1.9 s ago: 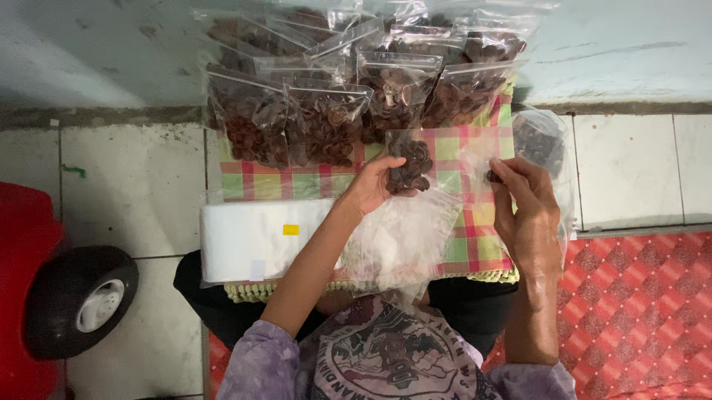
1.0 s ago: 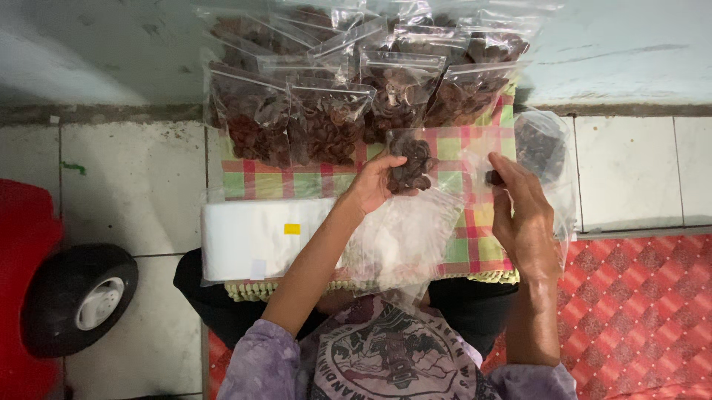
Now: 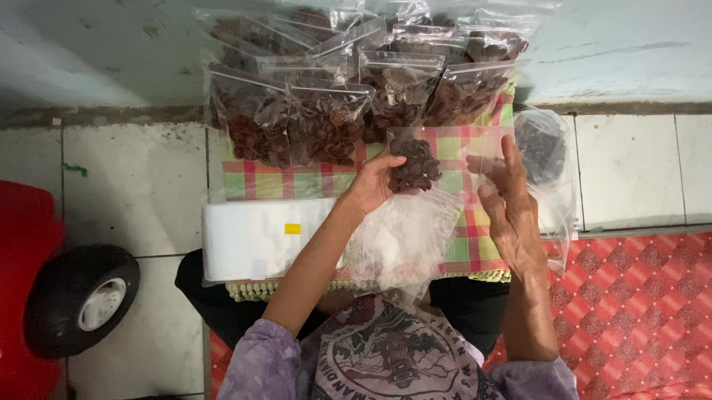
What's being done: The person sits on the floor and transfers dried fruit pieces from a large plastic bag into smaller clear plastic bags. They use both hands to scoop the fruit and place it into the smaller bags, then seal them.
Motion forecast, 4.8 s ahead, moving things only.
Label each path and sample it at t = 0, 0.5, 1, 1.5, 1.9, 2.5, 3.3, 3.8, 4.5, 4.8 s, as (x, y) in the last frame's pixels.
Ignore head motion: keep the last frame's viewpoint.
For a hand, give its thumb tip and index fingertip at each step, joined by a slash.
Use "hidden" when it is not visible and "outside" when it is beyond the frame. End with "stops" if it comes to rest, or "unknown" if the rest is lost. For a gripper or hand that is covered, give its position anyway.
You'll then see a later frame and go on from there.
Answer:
few dried fruit pieces: hidden (495, 183) (496, 184) (498, 188) (499, 189) (508, 166) (490, 171) (481, 171) hidden hidden
right hand: (487, 185)/(510, 139) (505, 212)/(498, 195) (493, 188)/(500, 187) (495, 192)/(495, 187) (492, 202)/(504, 189) (500, 181)/(519, 168) (497, 169)/(495, 154) (494, 166)/(507, 139) (490, 215)/(483, 210) (465, 249)/(446, 246)

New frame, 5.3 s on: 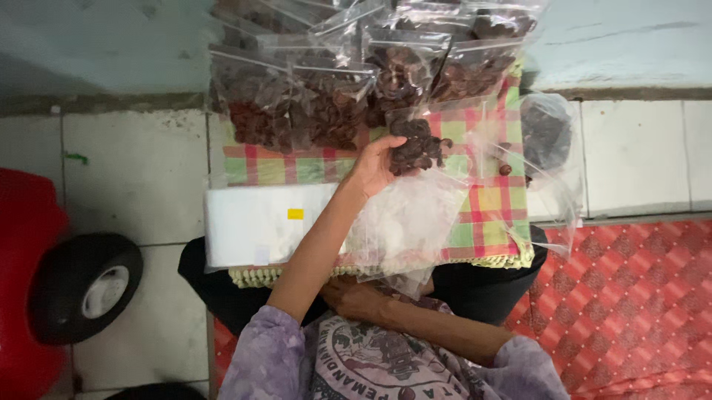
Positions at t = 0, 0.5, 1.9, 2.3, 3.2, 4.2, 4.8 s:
small clear zip bag of dried fruit: (429, 143) (430, 144) (431, 139) (431, 132) (436, 121) (439, 127) (438, 128)
round brown dried fruit piece: (505, 170) (505, 170) (505, 170) (505, 170) (505, 170) (495, 175) (489, 188)
right hand: (334, 298)/(325, 294) (403, 301)/(390, 291) (516, 144)/(516, 118) (465, 173)/(493, 135) (511, 183)/(513, 166) (489, 174)/(488, 170) (484, 190)/(491, 178)

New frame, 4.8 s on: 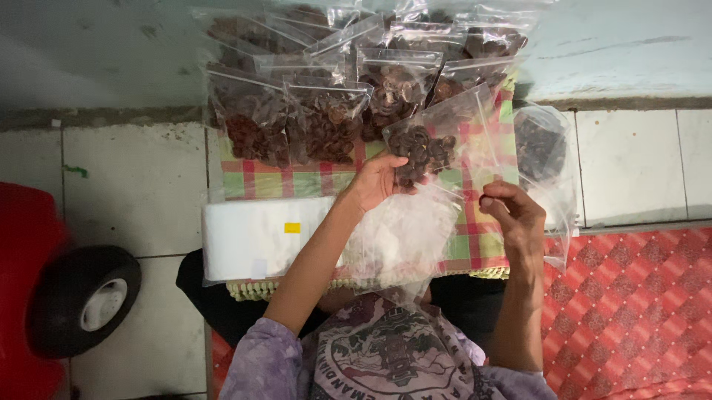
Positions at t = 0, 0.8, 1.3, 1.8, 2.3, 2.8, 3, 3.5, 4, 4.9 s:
small clear zip bag of dried fruit: (434, 142) (441, 161) (441, 160) (443, 155) (441, 159) (444, 170) (443, 171) (440, 157) (441, 167) (440, 168)
round brown dried fruit piece: (485, 201) (513, 163) (511, 154) (501, 154) (511, 155) (506, 160) (502, 161) (493, 156) (481, 157) hidden
left hand: (407, 159)/(417, 153) (412, 171)/(421, 154) (412, 172)/(423, 155) (417, 168)/(422, 148) (417, 172)/(418, 135) (426, 179)/(419, 168) (431, 166)/(411, 157) (415, 160)/(410, 154) (436, 192)/(432, 126) (449, 196)/(439, 135)
right hand: (480, 203)/(487, 191) (519, 168)/(525, 164) (518, 160)/(526, 156) (505, 157)/(512, 157) (518, 160)/(523, 159) (509, 161)/(517, 159) (499, 163)/(508, 159) (492, 156)/(497, 150) (478, 158)/(485, 143) (491, 140)/(486, 113)

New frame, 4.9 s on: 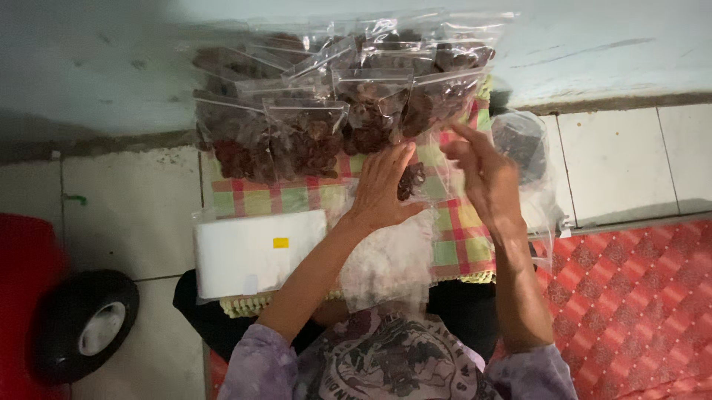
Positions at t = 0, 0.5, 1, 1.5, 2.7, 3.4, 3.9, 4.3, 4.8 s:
large clear plastic bag of dried fruit: (528, 172) (528, 172) (528, 172) (528, 172) (528, 172) (555, 171) (544, 174) (522, 182) (520, 185)
right hand: (460, 149)/(453, 124) (431, 175)/(432, 126) (434, 184)/(441, 137) (432, 188)/(419, 174) (497, 226)/(495, 226) (531, 178)/(535, 170) (501, 121)/(504, 116) (487, 149)/(490, 144) (498, 142)/(502, 139)

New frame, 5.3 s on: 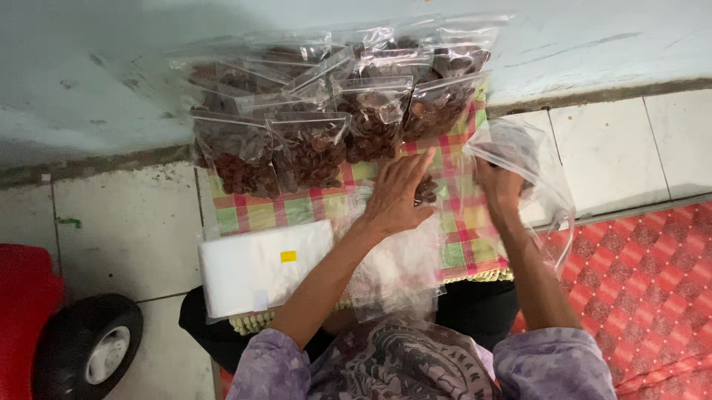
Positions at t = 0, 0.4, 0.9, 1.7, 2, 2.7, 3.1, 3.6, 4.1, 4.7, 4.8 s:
small clear zip bag of dried fruit: (431, 189) (426, 195) (426, 192) (428, 190) (426, 187) (420, 193) (423, 176) (428, 169) (435, 178) stops
large clear plastic bag of dried fruit: (522, 181) (507, 176) (513, 176) (525, 163) stops
handful of dried fruit pieces: (487, 166) (455, 149) (464, 173) (472, 172) (470, 173) (458, 174) (452, 168) (460, 178) (460, 177) (470, 170) (470, 170)
left hand: (431, 208)/(432, 150) (441, 216)/(433, 156) (428, 211)/(429, 154) (431, 202)/(431, 167) (431, 199)/(433, 164) (440, 227)/(426, 147) (430, 203)/(432, 148) (438, 189)/(436, 140) (447, 197)/(450, 153) (431, 192)/(440, 149) (432, 197)/(443, 151)
right hand: (470, 159)/(485, 155) (448, 146)/(456, 140) (466, 153)/(465, 152) (463, 179)/(465, 160) (452, 187)/(456, 162) (426, 186)/(445, 149) (426, 169)/(441, 129) (458, 148)/(448, 145) (445, 173)/(445, 142) (470, 193)/(481, 174) (458, 199)/(472, 171)

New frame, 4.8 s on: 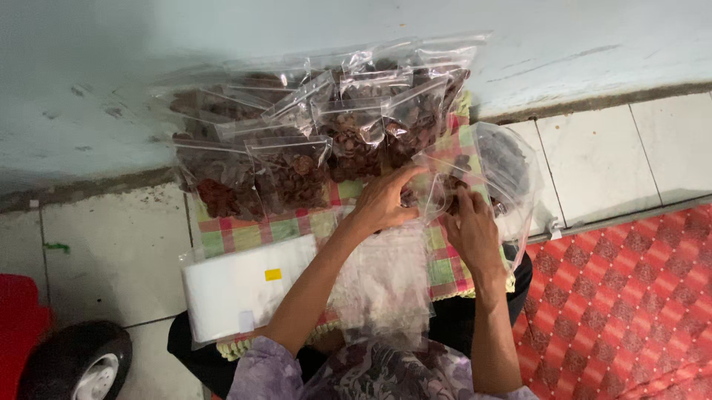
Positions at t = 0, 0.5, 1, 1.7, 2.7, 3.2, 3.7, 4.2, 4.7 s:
handful of dried fruit pieces: (455, 187) (458, 186) (456, 192) (451, 190) (449, 189) (450, 194) (450, 199) (459, 203) (452, 187)
right hand: (444, 216)/(458, 188) (459, 197)/(467, 179) (454, 200)/(463, 184) (444, 197)/(456, 177) (462, 231)/(458, 208) (453, 168)/(455, 164) (448, 204)/(445, 196) (464, 198)/(468, 185) (447, 196)/(448, 184)

